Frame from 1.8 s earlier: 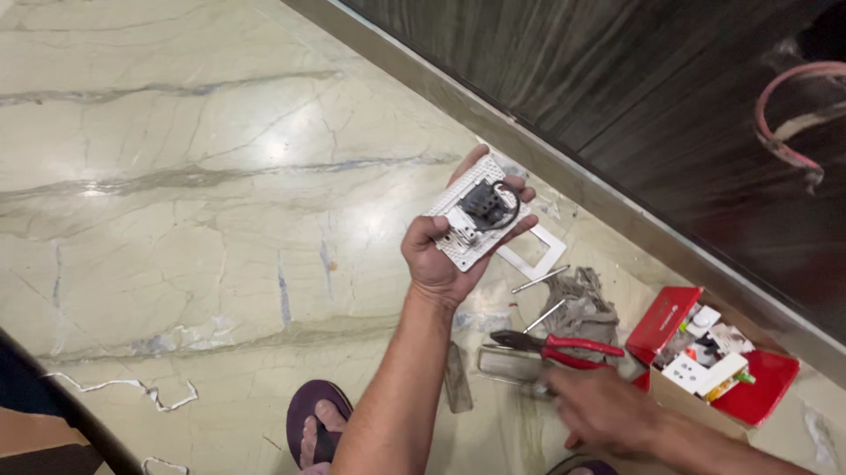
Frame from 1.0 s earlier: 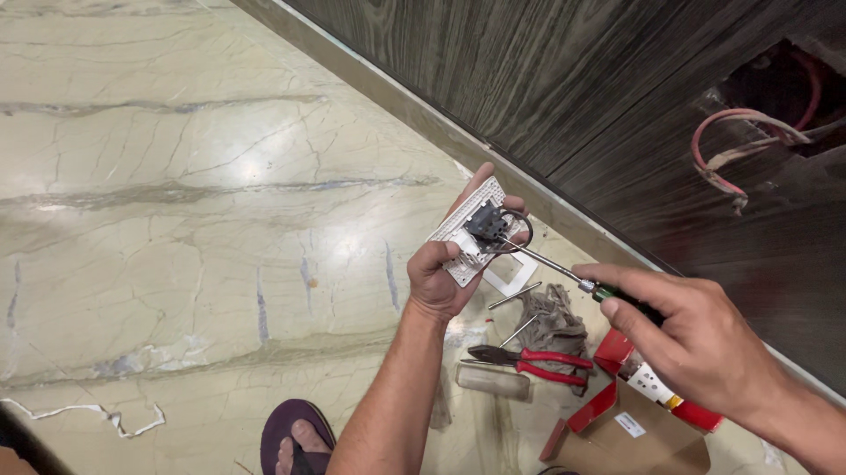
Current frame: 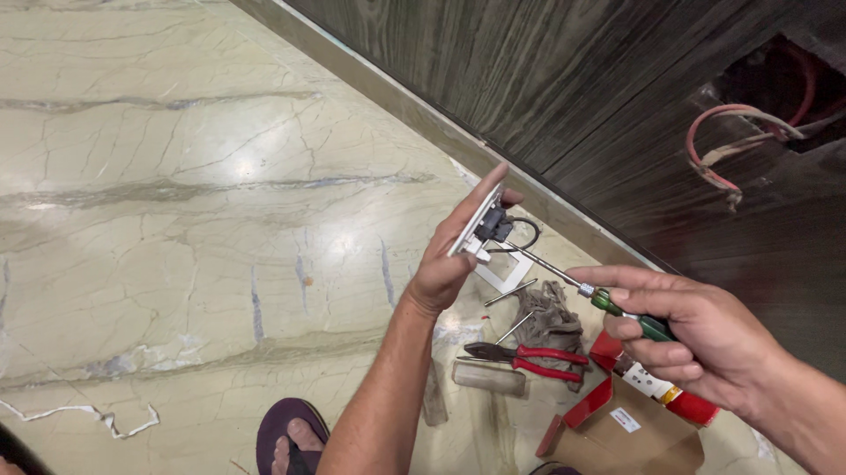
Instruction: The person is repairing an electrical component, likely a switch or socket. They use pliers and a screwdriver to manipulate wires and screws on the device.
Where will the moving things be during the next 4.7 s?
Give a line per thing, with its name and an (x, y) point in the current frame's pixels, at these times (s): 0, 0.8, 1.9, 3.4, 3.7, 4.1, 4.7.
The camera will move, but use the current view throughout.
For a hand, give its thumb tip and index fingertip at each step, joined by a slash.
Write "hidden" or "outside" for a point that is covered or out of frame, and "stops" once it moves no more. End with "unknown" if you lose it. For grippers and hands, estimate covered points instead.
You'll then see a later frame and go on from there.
white switch and socket plate: (482, 223) (506, 230) (536, 263) (516, 259) (517, 258) (512, 255) (493, 249)
dark green interchangeable-bit screwdriver: (605, 301) (582, 276) (644, 233) (602, 230) (583, 237) (610, 220) (641, 253)
steel screwdriver bit: (545, 264) (555, 262) (575, 244) (545, 246) (542, 244) (543, 239) (550, 249)
left hand: (470, 264)/(501, 167) (486, 267)/(525, 177) (506, 257)/(549, 204) (482, 263)/(539, 198) (485, 261)/(535, 197) (478, 257)/(538, 192) (455, 259)/(521, 187)
right hand: (628, 302)/(587, 281) (628, 326)/(599, 266) (797, 159)/(711, 222) (602, 238)/(624, 185) (590, 248)/(599, 205) (645, 222)/(650, 174) (682, 263)/(723, 233)

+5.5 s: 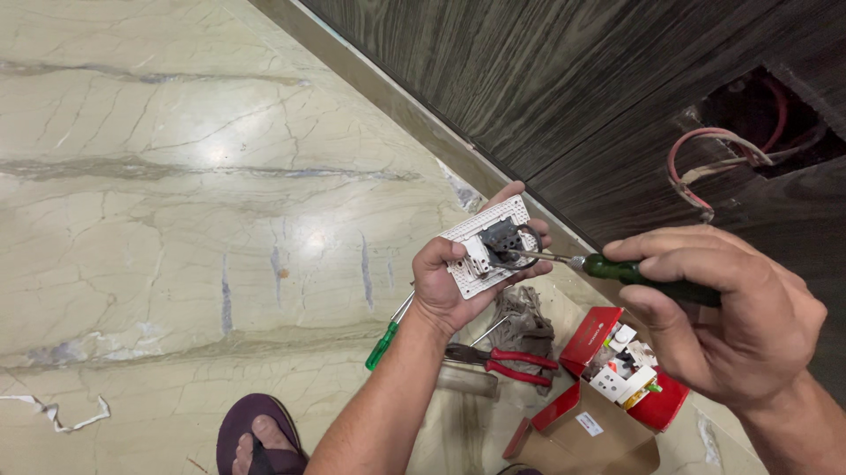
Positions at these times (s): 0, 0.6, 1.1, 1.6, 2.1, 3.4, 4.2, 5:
white switch and socket plate: (489, 245) (475, 230) (495, 229) (492, 229) (496, 225) (502, 232) (501, 235) (494, 228)
dark green interchangeable-bit screwdriver: (608, 268) (593, 283) (551, 278) (552, 279) (592, 299) (596, 314) (587, 307) (588, 308)
steel screwdriver bit: (539, 256) (536, 256) (534, 264) (533, 265) (545, 268) (545, 279) (548, 280) (543, 273)
left hand: (457, 254)/(521, 182) (458, 255)/(491, 178) (497, 236)/(507, 212) (493, 234)/(505, 208) (498, 236)/(505, 202) (501, 241)/(515, 214) (501, 241)/(516, 218) (493, 235)/(504, 205)
right hand: (618, 285)/(656, 265) (597, 304)/(592, 259) (586, 327)/(553, 276) (597, 338)/(559, 280) (597, 306)/(572, 286) (590, 323)/(564, 290) (616, 333)/(588, 282) (587, 312)/(560, 288)

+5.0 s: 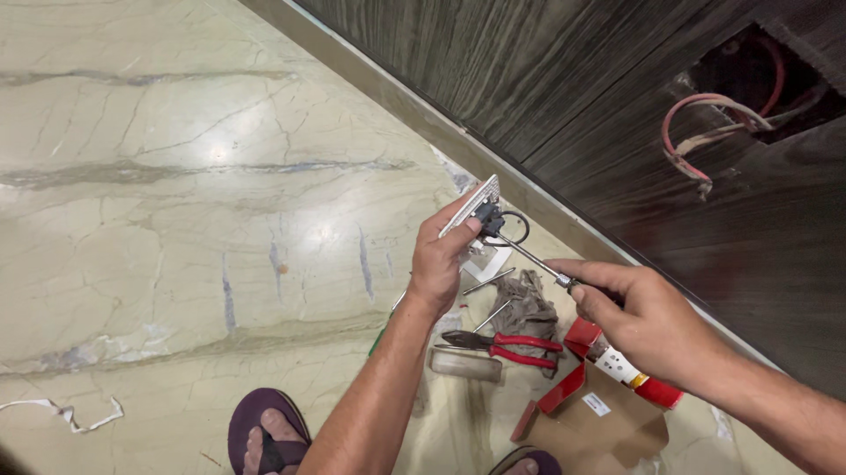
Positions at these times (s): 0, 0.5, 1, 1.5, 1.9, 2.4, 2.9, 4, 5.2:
white switch and socket plate: (477, 214) (480, 216) (494, 203) (482, 209) (488, 206) (480, 210) (473, 203) (373, 222) (385, 243)
dark green interchangeable-bit screwdriver: (574, 286) (590, 274) (590, 290) (567, 271) (593, 288) (549, 255) (573, 253) (496, 305) (530, 291)
steel screwdriver bit: (527, 255) (531, 252) (544, 253) (531, 248) (540, 247) (520, 242) (527, 234) (462, 304) (482, 292)
left hand: (477, 221)/(486, 190) (479, 223)/(489, 192) (497, 214)/(506, 172) (484, 220)/(491, 184) (490, 217)/(496, 180) (480, 219)/(488, 186) (475, 212)/(477, 178) (355, 213)/(369, 195) (369, 239)/(359, 225)
right hand: (572, 291)/(546, 268) (596, 300)/(567, 253) (591, 286)/(566, 300) (590, 293)/(577, 254) (607, 285)/(572, 265) (591, 298)/(549, 253) (567, 261)/(578, 248) (500, 316)/(495, 298) (496, 343)/(501, 326)

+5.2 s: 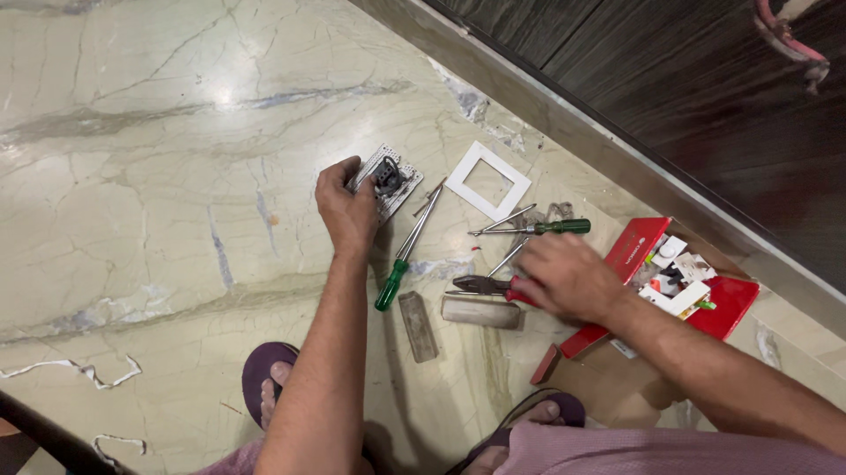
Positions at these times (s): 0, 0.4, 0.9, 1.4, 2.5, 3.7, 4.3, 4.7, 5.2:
dark green interchangeable-bit screwdriver: (558, 227) (538, 229) (545, 227) (549, 223) (551, 223) (544, 238) (538, 296) (525, 317) (550, 285)
translucent plastic bit case: (481, 311) (481, 311) (481, 311) (481, 311) (481, 311) (481, 311) (481, 311) (503, 312) (590, 357)
steel screwdriver bit: (502, 231) (501, 231) (499, 185) (514, 183) (526, 177) hidden hidden hidden hidden
left hand: (369, 178)/(356, 163) (362, 178)/(351, 161) (529, 218)/(518, 209) (546, 218)/(546, 213) (546, 220)/(558, 213) (487, 168)/(489, 166) (489, 210)/(486, 209) (471, 220)/(472, 212) (467, 224)/(466, 205)
right hand: (519, 286)/(525, 268) (544, 241)/(540, 221) (537, 233)/(544, 215) (540, 228)/(548, 223) (549, 230)/(546, 248) (549, 249)/(560, 269) (552, 306)/(537, 279) (522, 331)/(520, 299) (542, 297)/(541, 272)

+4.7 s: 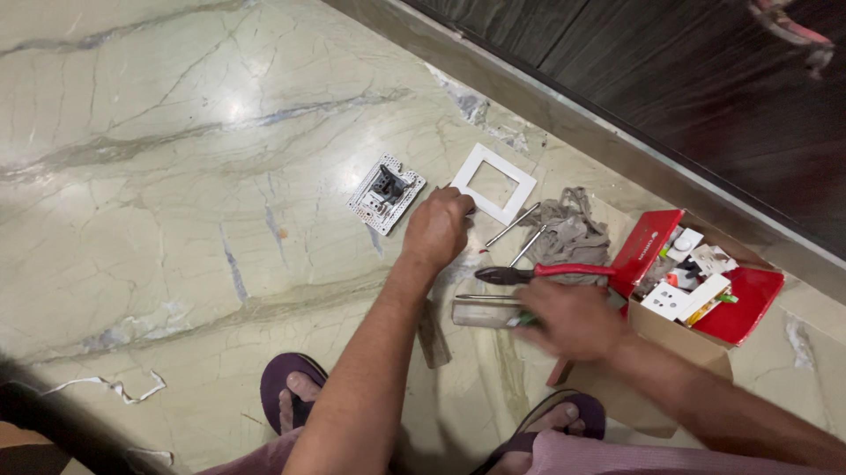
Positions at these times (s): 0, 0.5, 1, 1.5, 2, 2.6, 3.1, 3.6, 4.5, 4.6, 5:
dark green interchangeable-bit screwdriver: (525, 318) (549, 284) (562, 264) (578, 247) (526, 261) (540, 256) (550, 252) (566, 242) (573, 236) stops
bright green screwdriver: (400, 273) (400, 273) (400, 273) (428, 278) (469, 286) (485, 286) (494, 323) stops
translucent plastic bit case: (485, 314) (542, 359) stops
steel screwdriver bit: (411, 238) (411, 238) (411, 238) (440, 207) (497, 222) (464, 215) (515, 220) (501, 198) (504, 198) (503, 198) (509, 207)
left hand: (467, 222)/(468, 214) (463, 226)/(461, 207) (430, 203)/(431, 205) (431, 229)/(424, 227) (491, 246)/(489, 245) (472, 230)/(461, 236) (522, 231)/(525, 232) (489, 189)/(496, 186) (493, 192)/(497, 188) (493, 191)/(496, 190) (507, 204)/(510, 203)
right hand: (522, 331)/(518, 299) (541, 297)/(539, 272) (577, 268)/(570, 259) (565, 255)/(576, 244) (505, 272)/(504, 261) (524, 260)/(523, 272) (530, 257)/(533, 252) (555, 241)/(552, 227) (558, 237)/(562, 222) stops

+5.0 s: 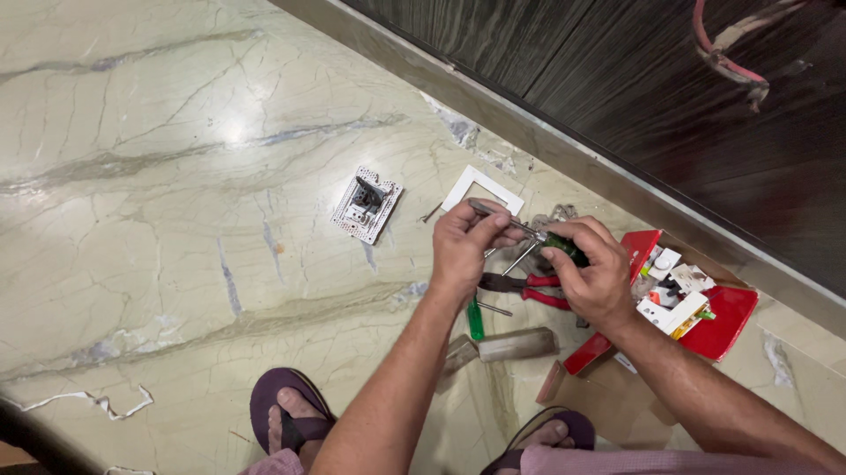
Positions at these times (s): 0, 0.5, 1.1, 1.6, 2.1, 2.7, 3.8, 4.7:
white switch and socket plate: (368, 205) (368, 205) (368, 205) (368, 205) (364, 195) (347, 189) (360, 186) (364, 189)
dark green interchangeable-bit screwdriver: (560, 245) (549, 249) (548, 247) (541, 247) (511, 218) (465, 211) (468, 211) (460, 212)
steel screwdriver bit: (502, 218) (507, 220) (505, 209) (496, 207) (445, 207) (410, 202) stops
left hand: (501, 215)/(504, 214) (511, 217)/(514, 216) (533, 242)/(545, 225) (523, 237)/(532, 229) (387, 216)/(347, 197) (389, 207)/(353, 191) (399, 211)/(366, 191) (400, 217)/(372, 195)
right hand: (547, 251)/(549, 231) (550, 248)/(541, 250) (541, 253)/(536, 251) (547, 248)/(532, 263) (506, 226)/(513, 225) (459, 226)/(446, 203) (461, 224)/(448, 204) (471, 223)/(446, 205)

